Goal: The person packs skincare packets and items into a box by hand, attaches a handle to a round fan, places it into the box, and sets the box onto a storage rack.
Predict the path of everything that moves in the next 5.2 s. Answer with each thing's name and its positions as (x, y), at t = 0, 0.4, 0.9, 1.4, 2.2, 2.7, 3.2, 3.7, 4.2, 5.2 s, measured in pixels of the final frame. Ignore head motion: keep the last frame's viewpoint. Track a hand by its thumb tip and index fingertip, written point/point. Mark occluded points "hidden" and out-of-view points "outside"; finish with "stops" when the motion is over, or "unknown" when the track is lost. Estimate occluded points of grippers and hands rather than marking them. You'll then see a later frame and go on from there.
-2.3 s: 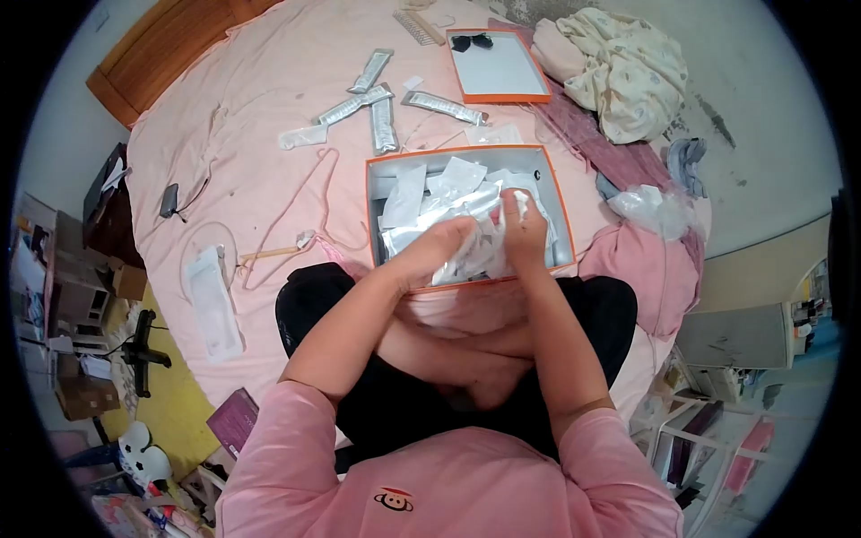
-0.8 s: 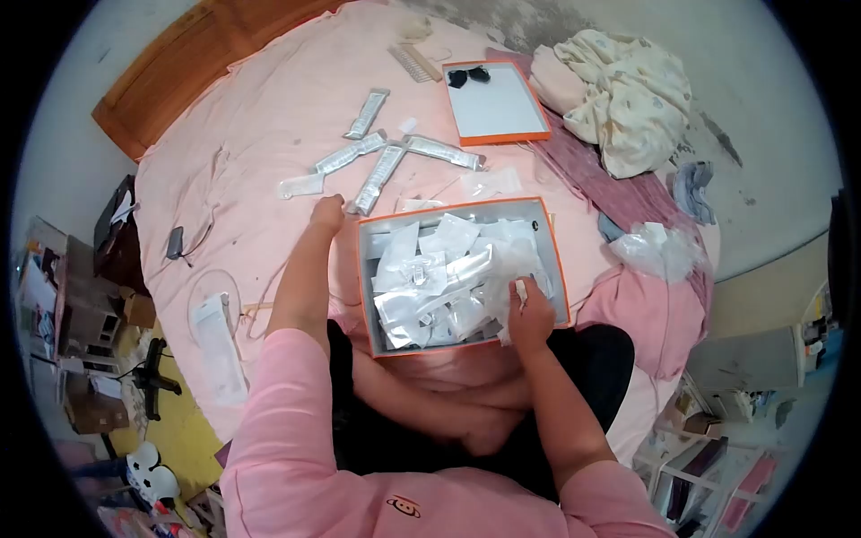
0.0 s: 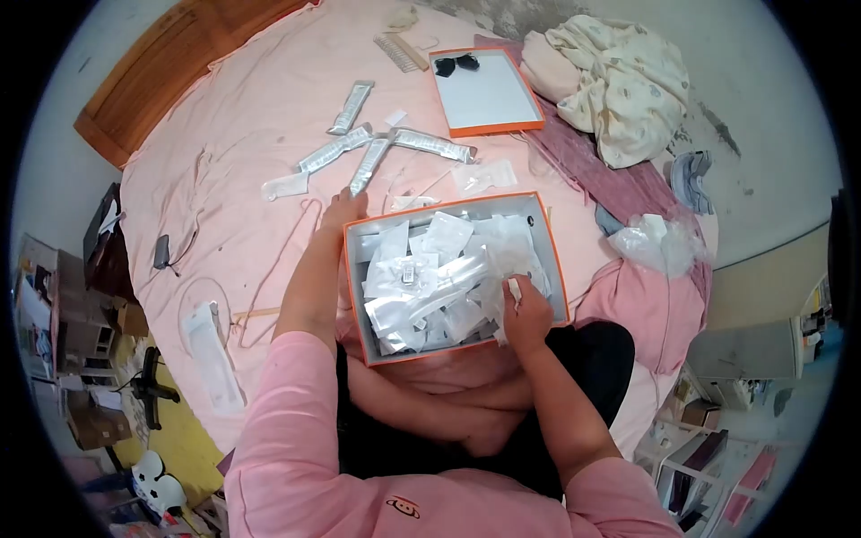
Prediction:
orange cardboard box: (455, 277) (456, 278) (461, 300) (461, 300) (461, 300) (461, 300) (457, 282) (456, 275) (451, 283) (455, 275)
white wipe: (514, 291) (514, 291) (486, 372) (588, 295) (579, 310) (574, 320) (556, 296) (530, 288) stops
long silver foil packet: (367, 167) (393, 133) (536, 295) (511, 377) (493, 377) (501, 389) (458, 270) (417, 234) stops
long silver foil packet: (335, 149) (335, 149) (335, 149) (335, 149) (335, 149) (335, 149) (335, 149) (335, 149) (335, 149) (355, 175)
narrow white sachet: (285, 186) (285, 186) (285, 186) (285, 186) (285, 186) (285, 186) (285, 186) (285, 186) (290, 187) (328, 180)
left hand: (362, 207)/(362, 198) (381, 186)/(364, 160) (477, 386)/(484, 341) (470, 434)/(469, 386) (492, 434)/(485, 356) (480, 464)/(497, 386) (406, 315)/(442, 277) (324, 213)/(307, 185) (301, 198)/(289, 180) (342, 181)/(359, 183)
right hand: (505, 286)/(512, 283) (507, 286)/(514, 284) (472, 364)/(470, 346) (573, 286)/(578, 265) (514, 421)/(510, 402) (557, 321)/(558, 298) (552, 292)/(554, 281) (529, 291)/(529, 280) (530, 294)/(525, 277) (529, 285)/(530, 273)

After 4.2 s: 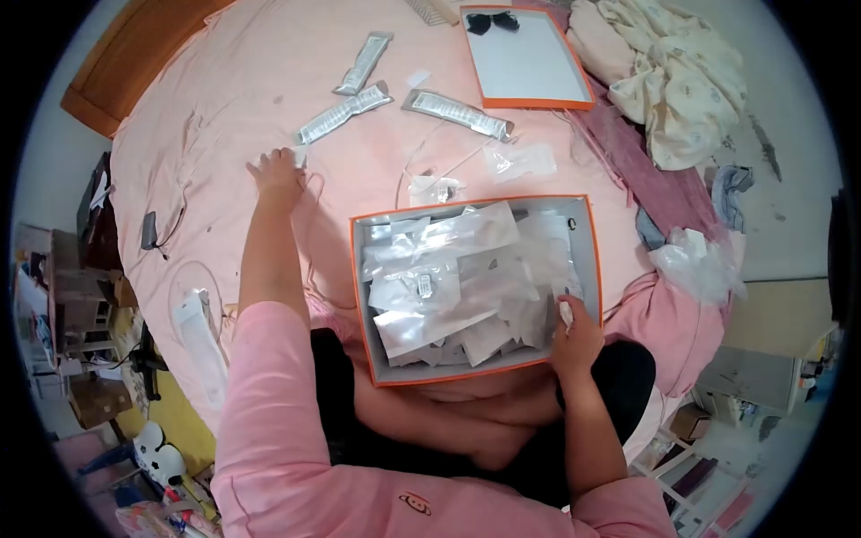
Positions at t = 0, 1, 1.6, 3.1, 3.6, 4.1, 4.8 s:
orange cardboard box: (475, 289) (482, 287) (506, 359) stops
white wipe: (565, 313) (568, 309) hidden (533, 524) (650, 415) (615, 432) (589, 423)
long silver foil packet: (343, 113) (365, 176) (538, 500) outside outside outside outside
narrow white sachet: (287, 159) (325, 178) (462, 511) (485, 536) (489, 535) (492, 485) (508, 519)
left hand: (300, 172)/(286, 150) (347, 178)/(371, 178) (489, 436)/(524, 451) (504, 529)/(520, 488) (500, 515)/(538, 475) (499, 447)/(523, 389) (468, 498)/(530, 435)
right hand: (565, 318)/(563, 298) (567, 309)/(570, 296) (483, 496)/(473, 497) (522, 514)/(515, 524) (644, 406)/(654, 395) (608, 423)/(601, 407) (600, 405)/(589, 394)

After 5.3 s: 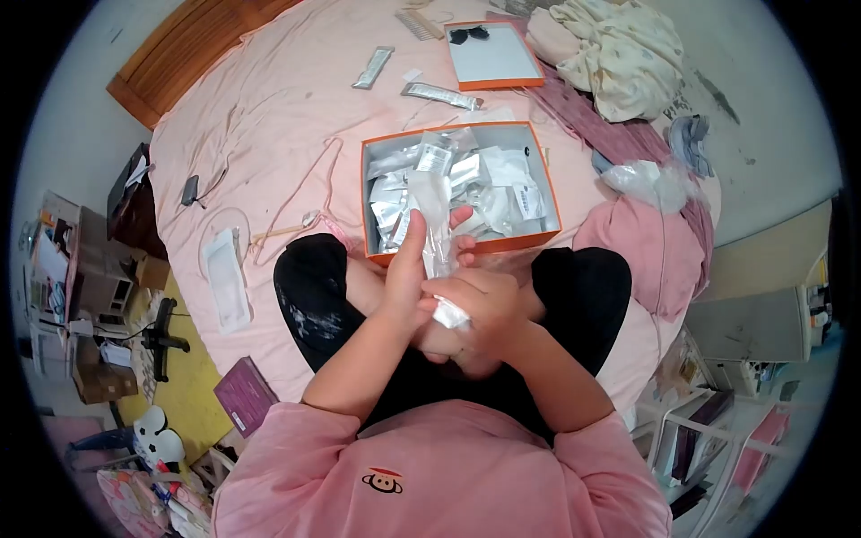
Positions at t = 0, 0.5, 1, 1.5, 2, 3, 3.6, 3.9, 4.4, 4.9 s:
orange cardboard box: (460, 190) (460, 190) (458, 191) (459, 186) (450, 189) (437, 188) (445, 187) stops
white wipe: (451, 313) (469, 223) (544, 201) (519, 212) (552, 204) hidden (495, 119) (478, 84) (485, 105) (493, 130)
long silver foil packet: (429, 169) (429, 169) (428, 169) (432, 168) (436, 175) (427, 206) stops
narrow white sachet: (432, 226) (466, 292) (456, 200) hidden hidden hidden hidden hidden hidden hidden
translucent flat sachet: (487, 114) (487, 114) (487, 114) (487, 114) (487, 114) (478, 126) (491, 125) (454, 86) (428, 123) (430, 166)
left hand: (398, 214)/(469, 210) (458, 264)/(489, 247) (430, 224)/(454, 185) (457, 244)/(447, 200) (441, 183)/(429, 146) (429, 157)/(428, 145) (424, 151)/(425, 141) (413, 139)/(396, 112) (416, 151)/(428, 141) (419, 160)/(433, 152)
right hand: (445, 312)/(435, 288) (459, 212)/(457, 187) (542, 199)/(540, 187) (518, 211)/(516, 203) (540, 196)/(545, 195) (475, 121)/(482, 116) (500, 116)/(495, 112) (465, 72)/(471, 67) (398, 153)/(387, 137) (485, 115)/(487, 105)

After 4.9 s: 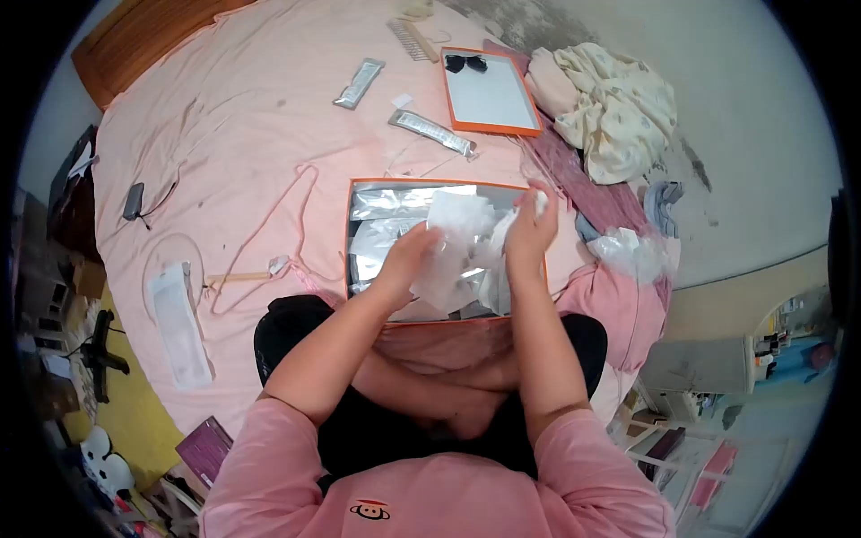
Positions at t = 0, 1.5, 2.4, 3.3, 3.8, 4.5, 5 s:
white wipe: (525, 215) (403, 175) (392, 176) hidden hidden hidden (436, 233)
translucent flat sachet: (451, 246) (421, 241) (430, 233) (432, 237) (432, 234) hidden hidden
white printed sachet: hidden (396, 173) (352, 135) (343, 151) stops
thin white wire hanger: hidden (390, 165) (350, 145) (365, 155) stops
small clear clip: hidden hidden hidden (379, 181) (382, 185) (401, 197) (423, 224)
left hand: (440, 238)/(454, 228) (420, 224)/(422, 212) (419, 220)/(421, 209) (420, 221)/(422, 209) (420, 218)/(422, 206) (381, 178)/(407, 176) (441, 246)/(451, 232)
right hand: (519, 197)/(522, 184) (405, 192)/(404, 177) (357, 148)/(347, 135) (383, 189)/(393, 182) (387, 196)/(386, 188) (396, 204)/(393, 185) (432, 229)/(452, 209)

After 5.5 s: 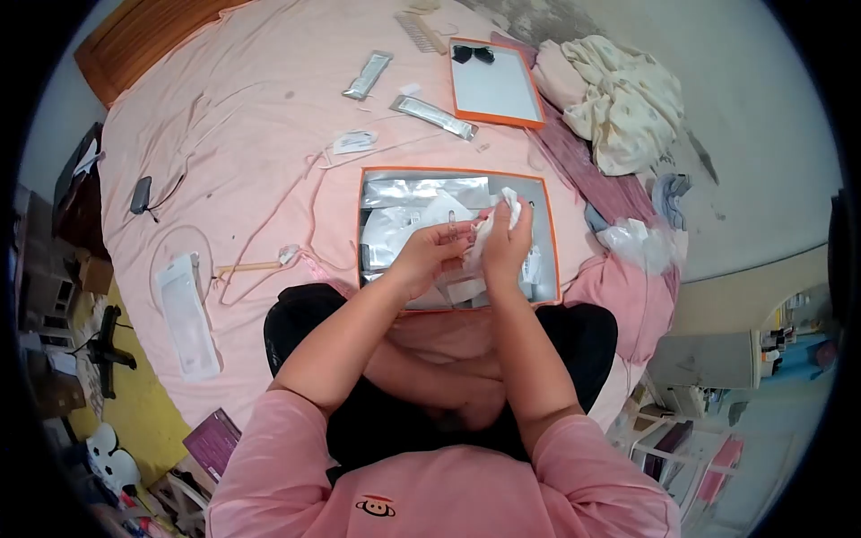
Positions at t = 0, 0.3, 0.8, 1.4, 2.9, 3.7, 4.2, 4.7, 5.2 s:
orange cardboard box: (457, 239) (457, 239) (457, 239) (446, 237) (452, 237) (442, 231) (441, 234) (451, 236) (451, 236)
white wipe: (502, 211) (441, 216) (511, 149) (468, 166) (480, 211) (381, 146) (412, 175) (457, 219) (478, 222)
white printed sachet: (354, 141) (354, 141) (354, 141) (354, 141) (354, 141) (354, 141) (361, 135) (424, 188) (438, 217)
small clear clip: (482, 147) (482, 147) (482, 147) (473, 152) (467, 234) hidden hidden hidden hidden
left hand: (464, 245)/(473, 226) (460, 251)/(472, 237) (426, 218)/(430, 191) (423, 199)/(427, 180) (470, 243)/(484, 230) (403, 203)/(408, 191) (402, 197)/(400, 185) (419, 190)/(429, 193) (461, 244)/(469, 245)
right hand: (493, 206)/(500, 192) (453, 230)/(446, 205) (509, 149)/(510, 136) (471, 168)/(471, 164) (473, 210)/(477, 197) (374, 134)/(371, 125) (375, 137)/(380, 122) (440, 212)/(446, 201) (467, 205)/(464, 193)

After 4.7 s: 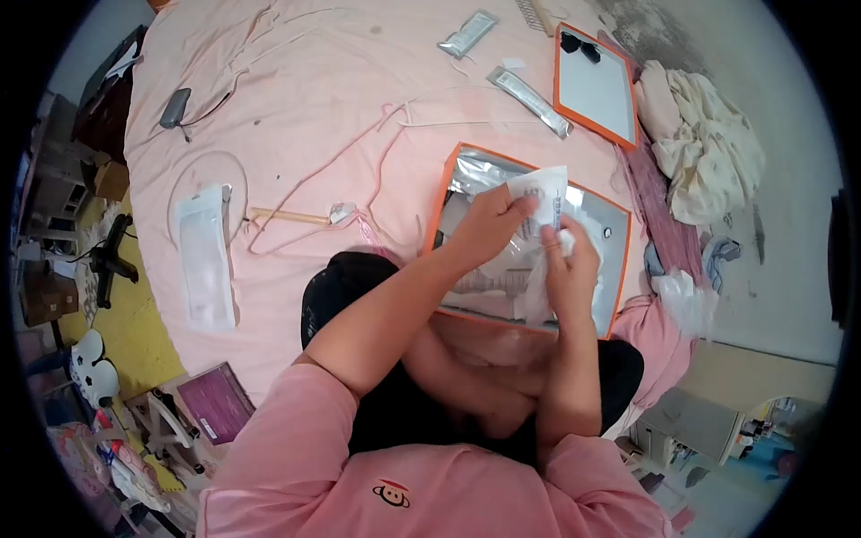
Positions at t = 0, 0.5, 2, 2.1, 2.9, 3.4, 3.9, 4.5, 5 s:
white wipe: (561, 245) (588, 262) hidden hidden (532, 289) (602, 224) (500, 361) (638, 221) (592, 153)
long silver foil packet: (530, 101) (530, 101) (526, 96) (523, 95) (501, 229) (535, 298) (539, 256) (528, 288) (496, 180)
white printed sachet: (538, 199) (546, 239) (505, 234) (505, 234) (505, 234) (505, 234) (505, 234) (505, 234) hidden
left hand: (533, 200)/(537, 203) (559, 275)/(562, 274) (515, 180)/(512, 142) (514, 178)/(510, 141) (516, 192)/(524, 177) (572, 280)/(576, 265) (546, 237)/(571, 247) (562, 258)/(558, 256) (531, 254)/(523, 196)
right hand: (547, 232)/(554, 219) (587, 242)/(583, 224) (560, 133)/(565, 128) (552, 131)/(555, 127) (506, 287)/(519, 252) (598, 223)/(601, 198) (498, 336)/(500, 327) (636, 211)/(641, 193) (589, 145)/(590, 134)

